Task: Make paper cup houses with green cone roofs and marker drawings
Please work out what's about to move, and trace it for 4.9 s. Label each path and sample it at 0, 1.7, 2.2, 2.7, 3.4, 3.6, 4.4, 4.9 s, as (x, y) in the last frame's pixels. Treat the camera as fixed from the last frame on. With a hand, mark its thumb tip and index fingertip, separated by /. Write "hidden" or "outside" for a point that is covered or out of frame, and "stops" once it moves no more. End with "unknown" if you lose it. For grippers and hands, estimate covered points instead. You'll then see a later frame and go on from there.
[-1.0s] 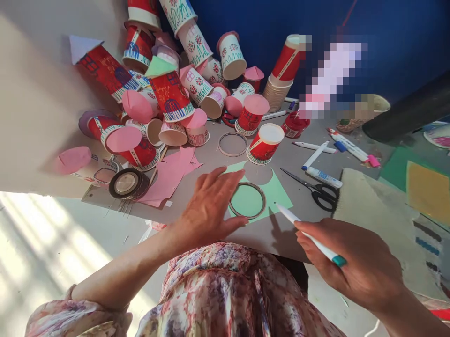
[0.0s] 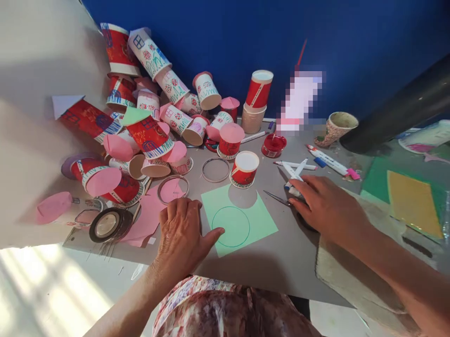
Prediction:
white marker with teal end: (293, 175) (273, 167) stops
light green paper with traced circle: (238, 218) (262, 198) (257, 208) (255, 211) (254, 212) (253, 213) (249, 214) (247, 216)
black-handled scissors: (288, 203) hidden hidden (265, 199) (265, 204) (266, 206) (271, 215) (273, 216)
left hand: (218, 228)/(204, 210) (235, 179)/(226, 155) (241, 185)/(241, 179) (240, 189)/(241, 181) (239, 189)/(242, 180) (239, 189)/(241, 180) (235, 187)/(231, 189) (236, 187)/(231, 189)

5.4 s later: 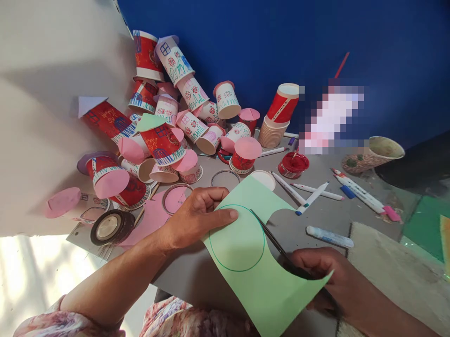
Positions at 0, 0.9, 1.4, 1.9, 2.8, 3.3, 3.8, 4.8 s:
light green paper with traced circle: (250, 256) (248, 266) (243, 269) (239, 273) (236, 282) (232, 285) (230, 288) (239, 262)
black-handled scissors: (285, 256) (289, 264) (291, 267) (293, 270) (293, 275) (294, 277) (294, 279) (301, 268)
left hand: (245, 215)/(234, 216) (246, 221)/(236, 222) (248, 226)/(235, 225) (243, 229)/(238, 227) (246, 240)/(245, 242) (246, 248)/(246, 250) (246, 250)/(247, 254) (246, 237)/(242, 231)
right hand: (291, 286)/(318, 285) (287, 287)/(316, 288) (291, 294)/(317, 290) (292, 293)/(322, 292) (290, 297)/(325, 294) (296, 306)/(324, 295) (289, 309)/(324, 296) (298, 292)/(332, 290)

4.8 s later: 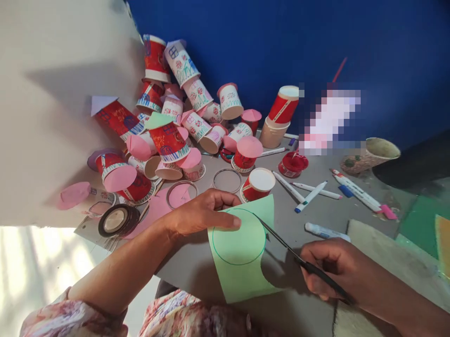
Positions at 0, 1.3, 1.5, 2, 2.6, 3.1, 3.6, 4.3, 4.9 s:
light green paper with traced circle: (241, 250) (242, 231) (241, 231) (240, 232) (237, 234) (235, 236) (233, 240) (227, 244) (223, 249)
black-handled scissors: (299, 258) (295, 242) (294, 242) (296, 242) (295, 244) (294, 245) (294, 246) (294, 253) (293, 258)
left hand: (247, 227)/(243, 223) (246, 202)/(245, 214) (247, 203)/(246, 213) (248, 204)/(249, 212) (247, 204)/(243, 214) (247, 206)/(245, 216) (247, 210)/(243, 220) (251, 216)/(248, 224) (251, 225)/(242, 229)
right hand: (296, 279)/(329, 280) (290, 250)/(314, 274) (290, 254)/(313, 277) (301, 256)/(310, 279) (297, 254)/(317, 277) (289, 261)/(316, 279) (286, 263)/(322, 276) (288, 272)/(324, 275) (290, 272)/(323, 278)

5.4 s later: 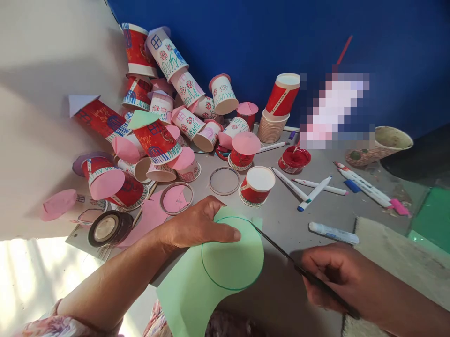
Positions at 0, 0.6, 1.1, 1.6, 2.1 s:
light green paper with traced circle: (216, 268) (213, 274) (211, 278) (210, 279) (229, 234)
black-handled scissors: (298, 268) (299, 273) (301, 275) (303, 276) (306, 250)
left hand: (248, 241)/(241, 246) (246, 248)/(236, 250) (245, 251)/(235, 253) (245, 254)/(234, 254) (234, 198)/(231, 210)
right hand: (300, 287)/(332, 288) (295, 293)/(330, 293) (302, 297)/(334, 296) (303, 298)/(334, 294) (311, 276)/(318, 280)

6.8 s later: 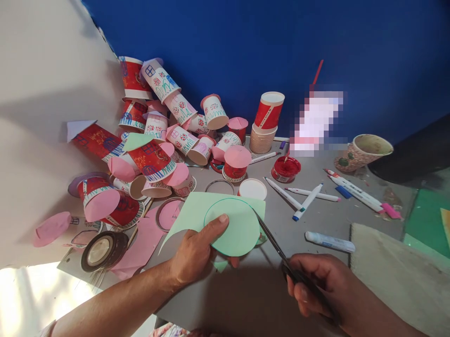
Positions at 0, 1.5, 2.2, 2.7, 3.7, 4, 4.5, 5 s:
right hand: (278, 285)/(291, 301) (280, 284)/(293, 302) (280, 287)/(297, 306) (279, 290)/(298, 305) (287, 285)/(310, 307) (285, 291)/(314, 307) (287, 289)/(315, 308) (284, 293)/(311, 310)

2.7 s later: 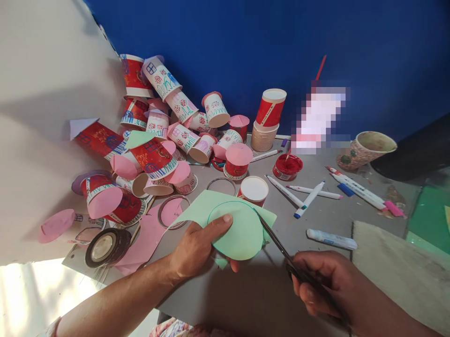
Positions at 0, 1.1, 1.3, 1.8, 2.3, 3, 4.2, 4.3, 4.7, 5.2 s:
left hand: (234, 216)/(245, 243) (234, 219)/(251, 238) (237, 221)/(252, 243) (235, 221)/(247, 239) (237, 219)/(240, 246) (238, 219)/(239, 218) (238, 222)/(237, 226) (238, 222)/(237, 226) (237, 223)/(236, 230) (239, 221)/(239, 225)
right hand: (280, 285)/(299, 300) (288, 281)/(311, 302) (287, 286)/(315, 302) (288, 285)/(315, 303) (286, 288)/(312, 306) (284, 291)/(316, 304) (281, 293)/(312, 308) stops

